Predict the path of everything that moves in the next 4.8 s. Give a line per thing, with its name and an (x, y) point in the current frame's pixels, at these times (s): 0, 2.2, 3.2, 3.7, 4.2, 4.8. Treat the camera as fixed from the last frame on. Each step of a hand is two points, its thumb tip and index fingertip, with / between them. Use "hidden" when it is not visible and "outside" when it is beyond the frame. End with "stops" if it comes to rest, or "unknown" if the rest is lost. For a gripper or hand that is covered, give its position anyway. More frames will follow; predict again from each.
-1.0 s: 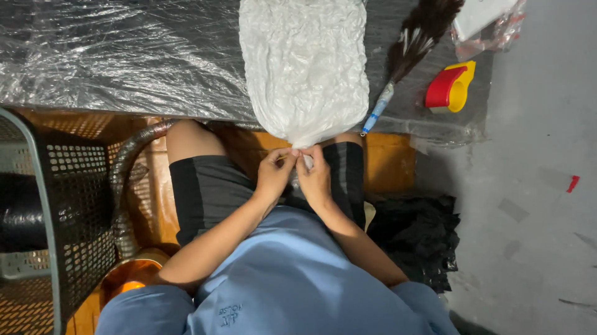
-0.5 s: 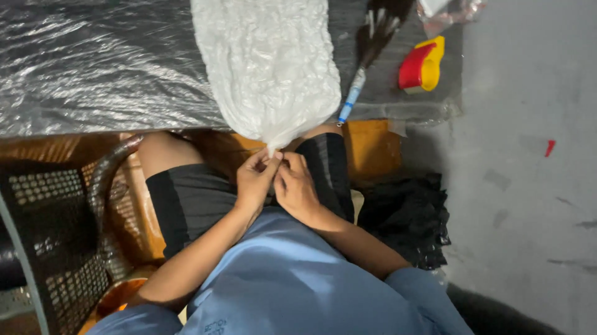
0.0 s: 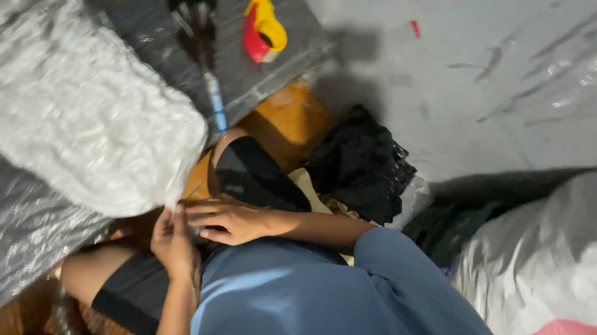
white plastic-wrapped package: (79, 116) (95, 120) (126, 124) (122, 132) (122, 129) (126, 127)
strip of clear tape: hidden hidden (195, 198) (191, 195) (194, 191) (186, 208)
left hand: (178, 207)/(169, 205) (178, 214)/(181, 207) (185, 199)/(199, 196) (182, 203)/(190, 197) (166, 212)/(192, 193) (188, 200)/(198, 195)

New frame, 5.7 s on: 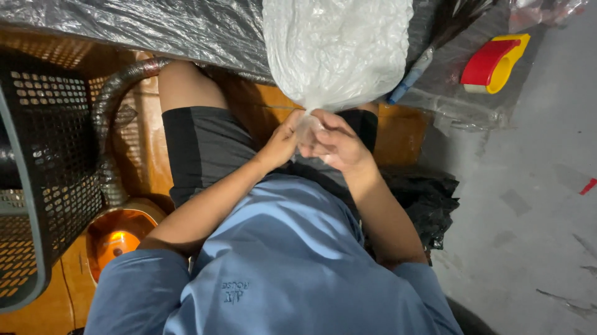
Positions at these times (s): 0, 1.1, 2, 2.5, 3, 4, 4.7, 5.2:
white plastic-wrapped package: (337, 20) (338, 21) (339, 20) (339, 17) (333, 10) (335, 4) (336, 9) (340, 27)
strip of clear tape: (309, 128) (328, 120) (323, 126) (314, 121) (284, 106) hidden (279, 128) (334, 134)
left hand: (306, 124)/(312, 117) (297, 115)/(311, 117) (304, 106)/(313, 122) (306, 107)/(309, 129) (297, 104)/(303, 126) (296, 107)/(303, 116) (304, 116)/(306, 119) (313, 133)/(316, 125)
right hand: (315, 134)/(318, 136) (331, 122)/(340, 130) (333, 129)/(339, 134) (312, 124)/(310, 118) (271, 108)/(271, 93) (265, 113)/(271, 81) (270, 146)/(266, 143) (365, 144)/(360, 138)

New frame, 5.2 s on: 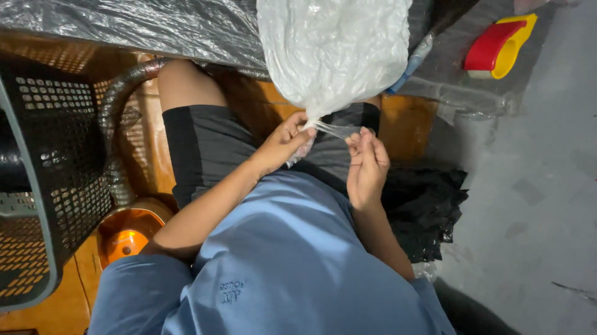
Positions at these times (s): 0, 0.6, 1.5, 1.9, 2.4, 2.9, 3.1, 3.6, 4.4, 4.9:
strip of clear tape: (333, 130) (313, 122) (288, 111) (290, 113) (308, 141) (328, 133) stops
right hand: (365, 140)/(360, 134) (301, 105)/(293, 108) (297, 130)/(303, 129) (270, 135)/(300, 112) (311, 149)/(312, 147) (345, 140)/(344, 137) (345, 137)/(342, 134) (344, 142)/(335, 137) (333, 135)/(331, 132) (336, 136)/(333, 131)

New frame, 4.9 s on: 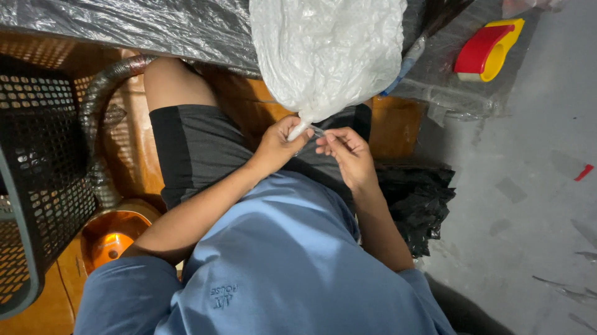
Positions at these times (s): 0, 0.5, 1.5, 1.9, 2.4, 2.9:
white plastic-wrapped package: (327, 24) (327, 25) outside outside outside outside
right hand: (329, 137)/(327, 132) (329, 138)/(330, 133) (324, 136)/(319, 130) (339, 123)/(334, 119) (316, 132)/(314, 131) (315, 127)/(317, 124)

